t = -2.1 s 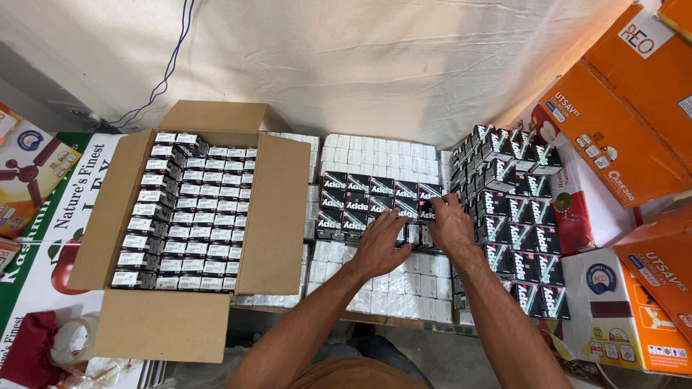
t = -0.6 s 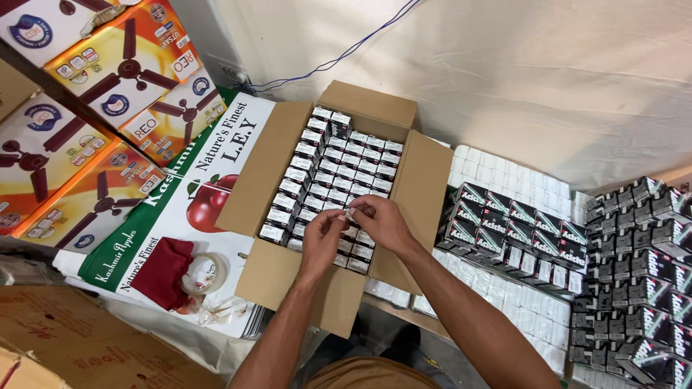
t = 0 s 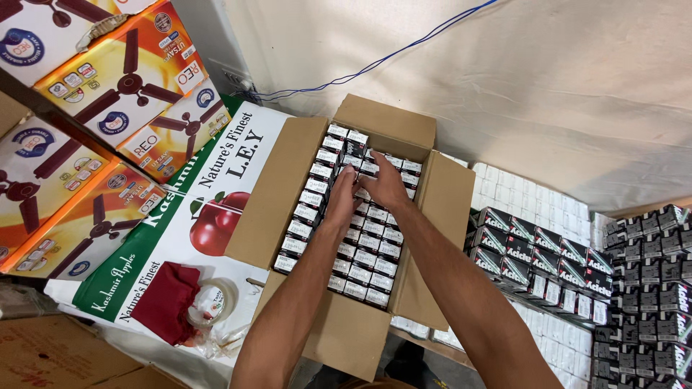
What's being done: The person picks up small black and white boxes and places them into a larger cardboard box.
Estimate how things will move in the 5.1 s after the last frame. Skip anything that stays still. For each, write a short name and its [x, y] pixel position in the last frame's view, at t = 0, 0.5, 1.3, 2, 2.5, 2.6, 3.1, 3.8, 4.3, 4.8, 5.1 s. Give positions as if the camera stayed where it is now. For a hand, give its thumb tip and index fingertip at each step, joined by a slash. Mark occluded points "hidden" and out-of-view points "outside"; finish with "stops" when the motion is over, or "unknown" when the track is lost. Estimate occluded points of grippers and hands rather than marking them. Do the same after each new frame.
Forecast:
small black and white box: [356, 142] [357, 153] [425, 201] [606, 286] hidden hidden hidden hidden [632, 270] stops
left hand: [351, 167]/[350, 165] [350, 151]/[358, 155] [432, 204]/[424, 191] [628, 288]/[593, 270] [621, 298]/[627, 271] [615, 295]/[619, 269] [609, 295]/[612, 269] [617, 287]/[623, 260] [526, 265]/[526, 247] [347, 261]/[346, 254] [282, 273]/[276, 273]
right hand: [361, 176]/[373, 151] [354, 160]/[363, 148] [430, 219]/[444, 203] [627, 313]/[633, 274] [680, 291]/[669, 274] [667, 287]/[663, 272] [652, 283]/[649, 268] [676, 264]/[679, 248] [531, 253]/[525, 244] [373, 270]/[366, 263] [316, 276]/[316, 275]

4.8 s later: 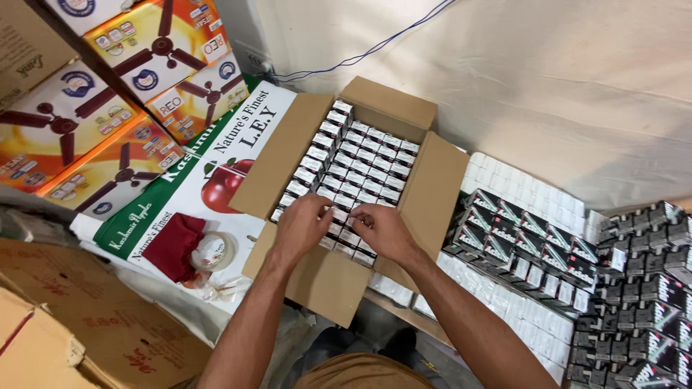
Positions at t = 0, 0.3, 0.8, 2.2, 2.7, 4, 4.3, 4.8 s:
small black and white box: [280, 215] [286, 218] [295, 222] [566, 257] hidden hidden [615, 276] [606, 278]
left hand: [331, 211]/[332, 207] [273, 218]/[268, 220] [282, 221]/[284, 226] [555, 268]/[549, 254] [581, 295]/[592, 280] [565, 292]/[573, 280] [588, 296]/[595, 270] [608, 283]/[602, 260]
right hand: [354, 222]/[349, 217] [303, 224]/[303, 225] [295, 221]/[303, 233] [587, 278]/[606, 251] [633, 299]/[636, 278] [617, 299]/[623, 269] [622, 275]/[640, 287] [635, 306]/[647, 264]

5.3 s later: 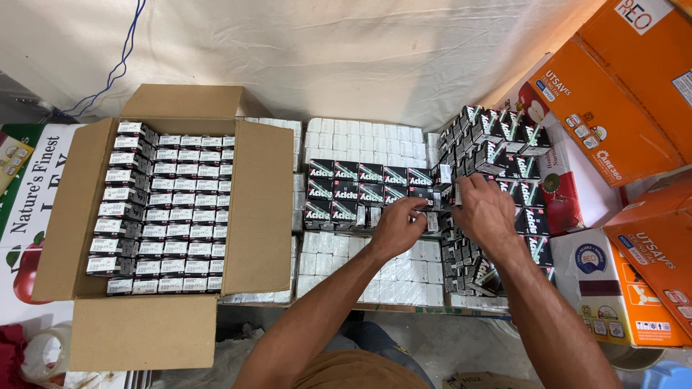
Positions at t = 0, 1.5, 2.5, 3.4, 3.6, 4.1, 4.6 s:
left hand: [423, 214]/[427, 200] [414, 196]/[421, 187] [416, 206]/[423, 184] [417, 208]/[421, 183] [417, 207]/[422, 182] [391, 205]/[395, 189] [257, 246]/[262, 238]
right hand: [457, 209]/[460, 183] [444, 172]/[457, 163] [442, 178]/[451, 165] [443, 172]/[454, 164] [444, 168]/[456, 162] [435, 175]/[435, 161] [297, 220]/[294, 218]

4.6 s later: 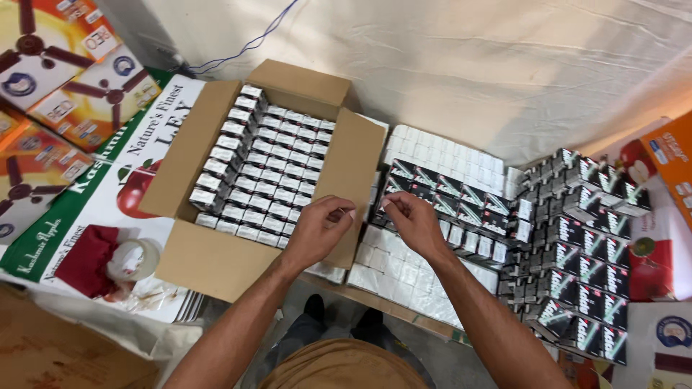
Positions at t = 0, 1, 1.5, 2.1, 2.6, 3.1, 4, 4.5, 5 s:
small black and white box: [205, 199] [201, 198] [202, 202] [318, 192] [434, 251] [456, 242] [443, 227] stops
left hand: [352, 214]/[357, 209] [199, 209]/[177, 204] [199, 214]/[175, 202] [305, 206]/[300, 180] [432, 265]/[432, 236] [441, 263]/[437, 245] [412, 248]/[409, 233] [405, 246]/[408, 233] [312, 211]/[317, 200]
right hand: [387, 203]/[383, 201] [210, 212]/[216, 193] [216, 218]/[210, 204] [325, 210]/[327, 188] [431, 269]/[444, 244] [451, 259]/[462, 233] [448, 246]/[458, 231] [448, 236]/[455, 222] [337, 208]/[333, 192]

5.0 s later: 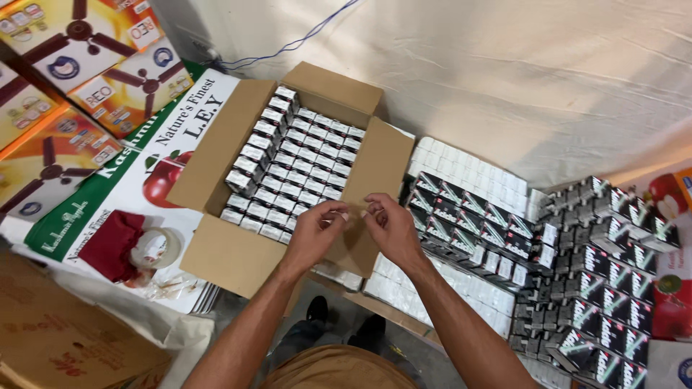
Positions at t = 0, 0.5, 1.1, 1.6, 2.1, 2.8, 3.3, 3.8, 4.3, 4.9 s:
small black and white box: [240, 182] [240, 182] [254, 189] [308, 191] [427, 230] [490, 276] [491, 256] [488, 264] [489, 266] [486, 257]
left hand: [345, 218]/[350, 207] [234, 199]/[221, 187] [248, 195]/[231, 197] [288, 204]/[287, 176] [425, 250]/[417, 218] [483, 301]/[483, 263] [462, 287]/[462, 268] [477, 287]/[471, 267] [472, 286]/[470, 271] [350, 238]/[357, 229]
right hand: [367, 217]/[365, 201] [256, 209]/[256, 190] [246, 205]/[258, 182] [309, 207]/[316, 176] [436, 240]/[443, 227] [476, 278]/[498, 264] [494, 274]/[497, 248] [497, 283]/[506, 281] [497, 289]/[504, 279] [428, 237]/[423, 230]

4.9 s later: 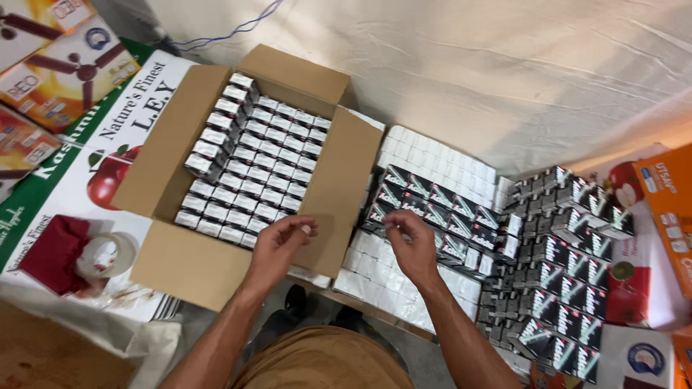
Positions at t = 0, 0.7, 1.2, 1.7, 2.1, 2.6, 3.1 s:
small black and white box: [201, 165] [201, 165] [194, 159] [253, 187] [337, 213] [436, 259] [476, 252]
left hand: [308, 230]/[316, 220] [175, 167]/[191, 170] [183, 168]/[198, 170] [229, 188]/[243, 193] [322, 206]/[328, 211] [413, 252]/[424, 256] [436, 262]/[441, 262]
right hand: [390, 224]/[384, 218] [205, 169]/[206, 149] [188, 174]/[200, 155] [249, 213]/[257, 169] [325, 230]/[333, 196] [427, 276]/[440, 249] [479, 270]/[482, 244]

